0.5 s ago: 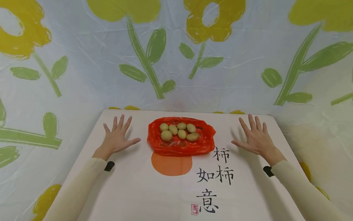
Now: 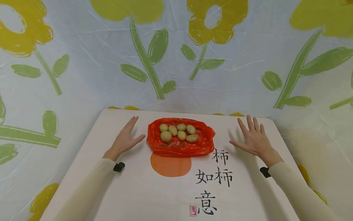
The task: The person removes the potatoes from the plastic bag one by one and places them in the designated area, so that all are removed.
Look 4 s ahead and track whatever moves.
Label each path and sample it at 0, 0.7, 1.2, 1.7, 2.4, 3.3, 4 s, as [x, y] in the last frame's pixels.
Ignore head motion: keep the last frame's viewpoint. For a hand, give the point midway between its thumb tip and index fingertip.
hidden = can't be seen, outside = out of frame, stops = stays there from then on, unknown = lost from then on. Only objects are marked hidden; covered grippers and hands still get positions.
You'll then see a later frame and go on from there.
left hand: [142, 126] [153, 126] [156, 127] [160, 131] stops
right hand: [237, 131] [233, 126] [222, 121] [206, 117] [182, 115] [170, 121] [163, 126]

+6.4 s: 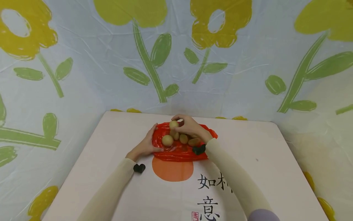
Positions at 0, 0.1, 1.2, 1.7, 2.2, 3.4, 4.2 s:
small round potato: [174, 125] [176, 124] [204, 122] [217, 125] [224, 131] [226, 138] [225, 139]
right hand: [173, 125] [176, 125] [204, 122] [216, 124] [224, 130] [228, 138] [227, 137]

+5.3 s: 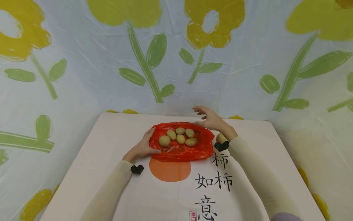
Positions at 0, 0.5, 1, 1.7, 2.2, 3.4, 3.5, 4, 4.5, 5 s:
larger round potato: [164, 141] [164, 141] [164, 141] [164, 141] [164, 141] [163, 142] [163, 140] [168, 131] [170, 129] [182, 123]
right hand: [194, 115] [177, 119] [169, 127] [164, 137] [163, 141] [162, 143] [163, 142] [166, 133] [169, 130] [180, 123]

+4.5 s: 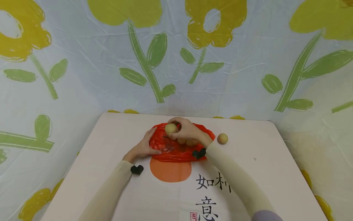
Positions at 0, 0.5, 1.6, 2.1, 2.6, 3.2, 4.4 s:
larger round potato: [171, 129] [183, 123] [217, 125] [228, 129] [234, 133] [236, 139] [233, 140]
right hand: [169, 130] [181, 123] [217, 125] [227, 129] [234, 133] [237, 138] [234, 139]

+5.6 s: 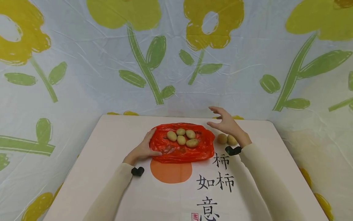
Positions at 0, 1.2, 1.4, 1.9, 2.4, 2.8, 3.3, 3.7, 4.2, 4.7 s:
small oval potato: [172, 136] [172, 136] [172, 136] [172, 135] [171, 136] [169, 136] [172, 137] [171, 136] [171, 132] [176, 126]
right hand: [209, 115] [172, 128] [171, 131] [171, 135] [169, 136] [167, 137] [170, 137] [169, 137] [170, 132] [176, 126]

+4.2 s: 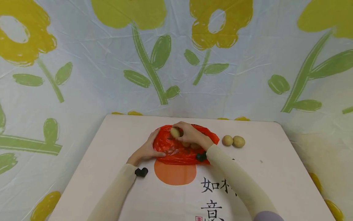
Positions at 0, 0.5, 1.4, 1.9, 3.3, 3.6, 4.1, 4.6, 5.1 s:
small oval potato: [175, 133] [181, 127] [199, 122] [215, 124] [251, 135] [251, 136] [253, 140] [252, 141] [250, 143]
right hand: [174, 133] [180, 127] [200, 123] [216, 124] [251, 135] [252, 137] [254, 140] [252, 141] [251, 142]

